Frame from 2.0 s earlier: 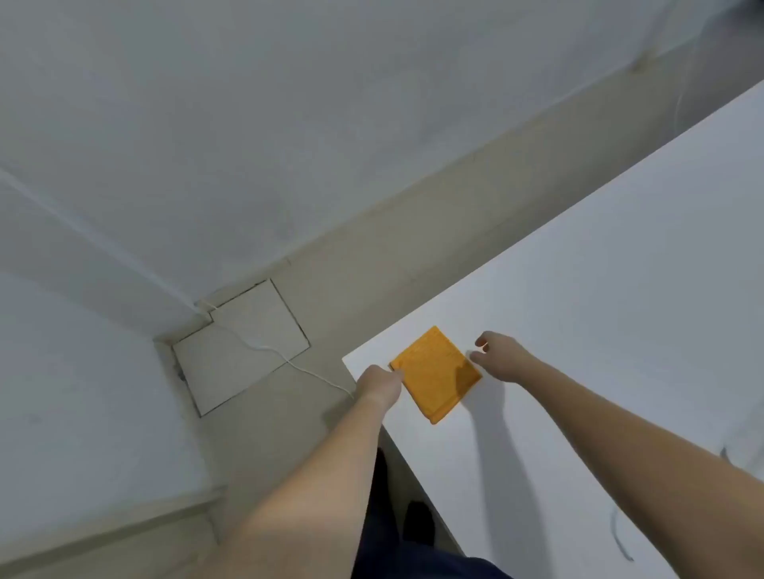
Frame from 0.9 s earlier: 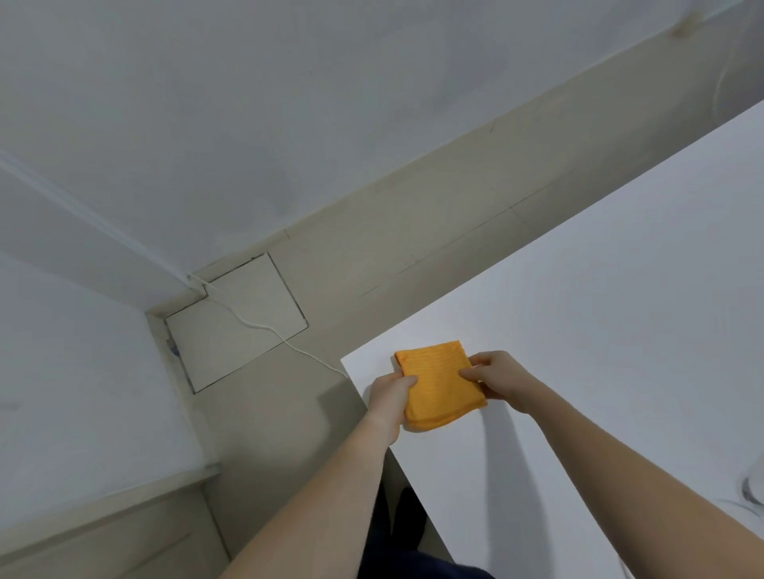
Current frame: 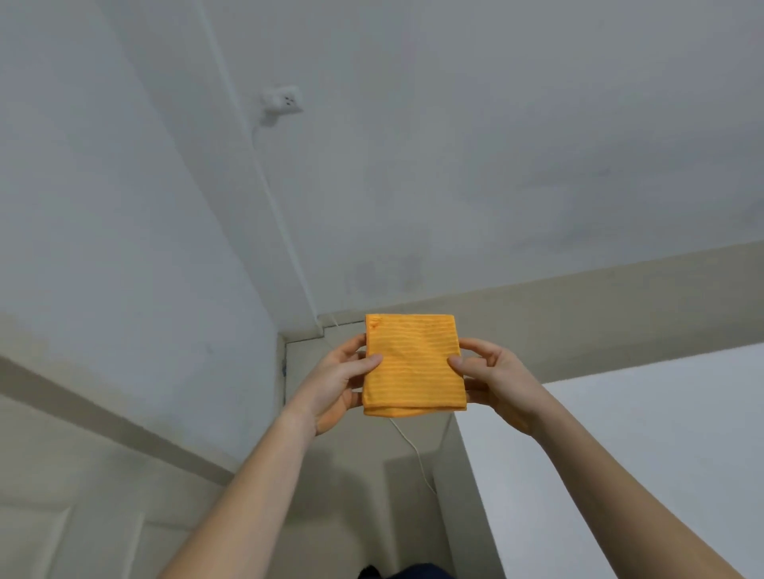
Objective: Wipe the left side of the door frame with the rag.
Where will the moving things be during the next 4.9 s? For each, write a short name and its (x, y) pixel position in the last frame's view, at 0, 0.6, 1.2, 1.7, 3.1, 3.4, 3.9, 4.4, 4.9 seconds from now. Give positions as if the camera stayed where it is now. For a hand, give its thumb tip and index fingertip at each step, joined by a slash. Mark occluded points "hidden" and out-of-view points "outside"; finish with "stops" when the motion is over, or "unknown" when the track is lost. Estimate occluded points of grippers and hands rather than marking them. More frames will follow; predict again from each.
folded yellow rag: (413, 364) (214, 365) outside outside hidden hidden hidden hidden hidden
left hand: (383, 356)/(388, 338) (179, 383)/(178, 369) outside outside unknown
right hand: (450, 361)/(442, 346) (263, 341)/(250, 335) (37, 401)/(42, 403) outside unknown

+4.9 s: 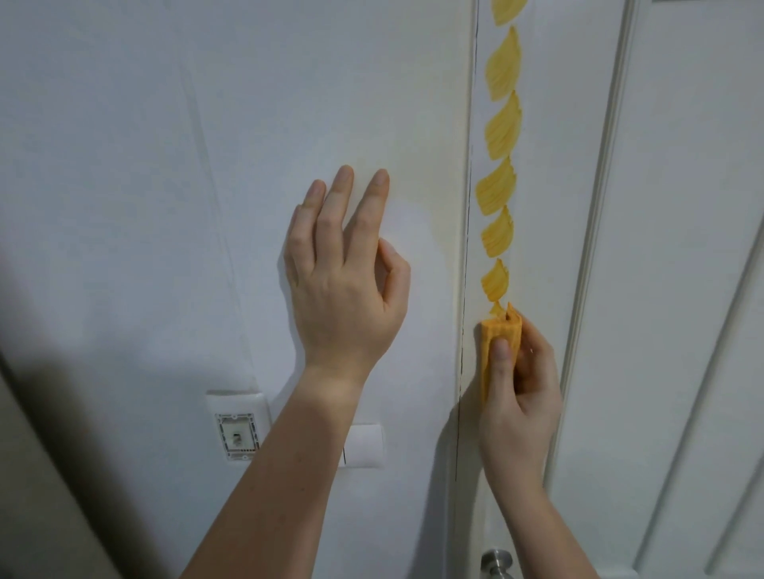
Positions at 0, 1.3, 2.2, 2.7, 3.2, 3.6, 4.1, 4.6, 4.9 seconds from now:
folded yellow rag: (499, 346) (498, 329) (502, 278) (509, 257) (506, 237) (493, 247) (496, 225) (498, 198) (523, 155)
left hand: (374, 237)/(365, 177) (373, 237)/(367, 175) (368, 107)/(352, 6) (370, 115)/(354, 13) (372, 112)/(355, 14) (371, 116)/(355, 15) (372, 114)/(356, 12) (348, 1)/outside outside
right hand: (504, 344)/(516, 316) (516, 317)/(512, 289) (510, 252)/(525, 230) (519, 226)/(527, 209) (525, 194)/(522, 179) (482, 224)/(528, 194) (477, 203)/(523, 177) (479, 177)/(525, 154) (532, 87)/(530, 93)

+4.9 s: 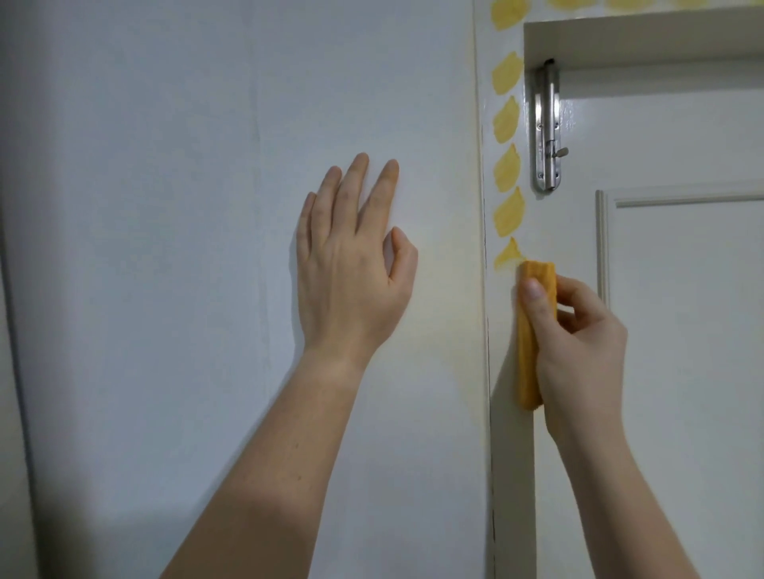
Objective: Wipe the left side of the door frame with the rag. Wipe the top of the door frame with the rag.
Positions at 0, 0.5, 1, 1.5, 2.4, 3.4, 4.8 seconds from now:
folded yellow rag: (532, 328) (515, 345) (523, 316) (513, 288) (509, 222) (520, 164) (512, 75)
left hand: (387, 227)/(379, 157) (388, 227)/(382, 158) (389, 228)/(382, 160) (387, 227)/(381, 159) (387, 175)/(371, 102) (385, 178)/(375, 106) (398, 121)/(381, 52)
right hand: (533, 280)/(531, 280) (520, 310)/(538, 285) (525, 272)/(539, 257) (507, 250)/(534, 236) (499, 175)/(534, 167) (529, 102)/(531, 114) (496, 53)/(529, 47)

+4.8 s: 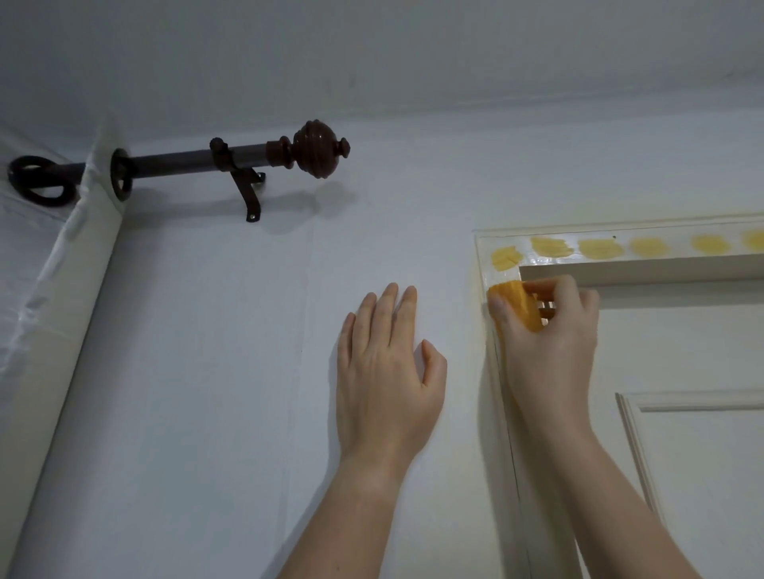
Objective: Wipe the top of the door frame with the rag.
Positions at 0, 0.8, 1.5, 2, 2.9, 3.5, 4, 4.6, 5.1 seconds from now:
folded yellow rag: (514, 310) (506, 304) (495, 293) (509, 264) (504, 259) (533, 272) (543, 260) (556, 250) (509, 262)
right hand: (499, 295)/(525, 291) (495, 324)/(504, 280) (491, 321)/(498, 275) (524, 293)/(529, 251) (524, 291)/(523, 247) (547, 297)/(549, 263) (564, 291)/(556, 252) (587, 293)/(571, 246) (539, 289)/(525, 253)

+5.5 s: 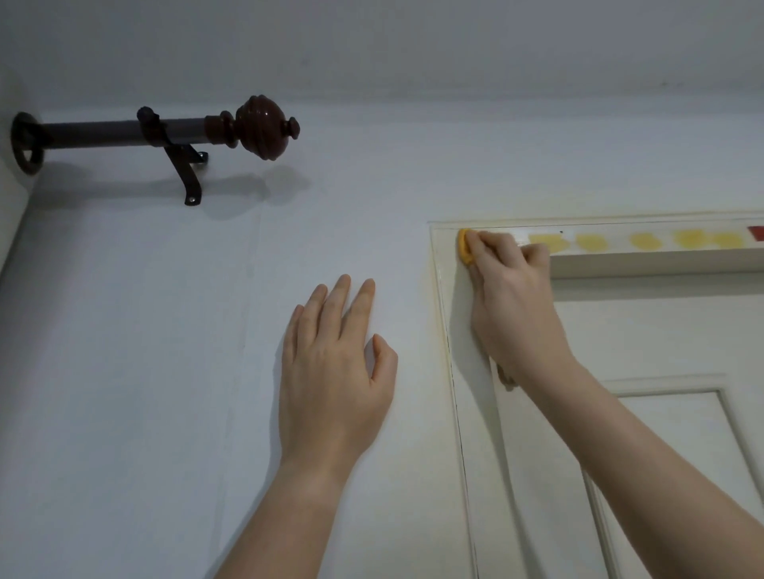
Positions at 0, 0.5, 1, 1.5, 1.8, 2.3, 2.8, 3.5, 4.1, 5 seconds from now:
folded yellow rag: (466, 246) (519, 250) (499, 247) (562, 247) (558, 242) (540, 255) (601, 237) (593, 238) (583, 249) (674, 248)
left hand: (370, 339)/(362, 283) (372, 336)/(363, 283) (384, 344)/(371, 289) (434, 336)/(416, 282) (464, 332)/(447, 280) (481, 338)/(462, 284) (512, 346)/(495, 289) (518, 346)/(498, 298) (531, 355)/(518, 316) (599, 368)/(576, 323)
right hand: (497, 279)/(480, 237) (545, 282)/(531, 243) (530, 279)/(511, 239) (590, 291)/(570, 248) (592, 286)/(569, 247) (575, 294)/(550, 249) (643, 288)/(605, 250) (635, 280)/(601, 242) (620, 283)/(593, 245) (708, 289)/(687, 244)

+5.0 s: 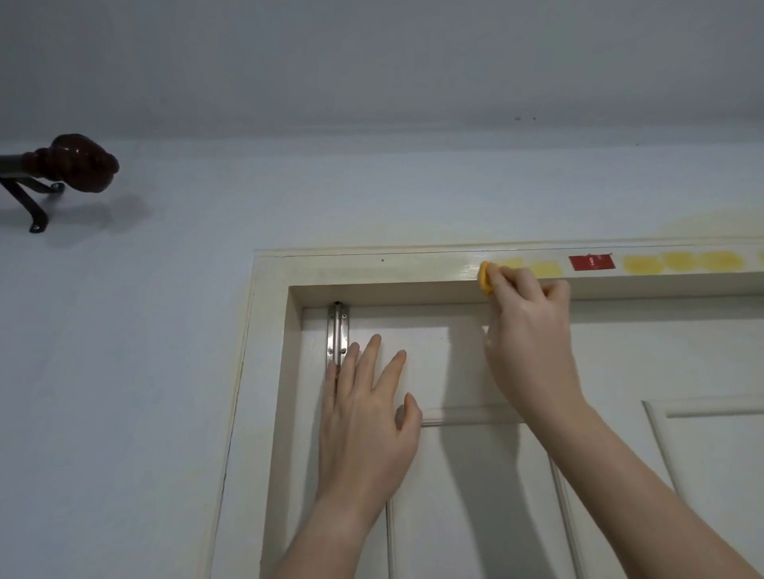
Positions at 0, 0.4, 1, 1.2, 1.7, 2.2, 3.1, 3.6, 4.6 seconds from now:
folded yellow rag: (486, 277) (487, 280) (532, 268) (509, 275) (554, 269) (532, 278) (561, 278) (608, 263) (626, 265)
left hand: (404, 396)/(400, 350) (420, 393)/(411, 345) (448, 384)/(436, 335) (458, 387)/(444, 339) (490, 395)/(471, 347) (492, 400)/(475, 349) (506, 396)/(486, 347) (545, 389)/(519, 342) (581, 394)/(557, 345)
right hand: (516, 317)/(497, 273) (515, 311)/(495, 271) (563, 307)/(541, 268) (540, 307)/(516, 273) (593, 311)/(561, 271) (562, 310)/(541, 275) (607, 318)/(575, 274) (648, 301)/(623, 255) (665, 298)/(634, 258)

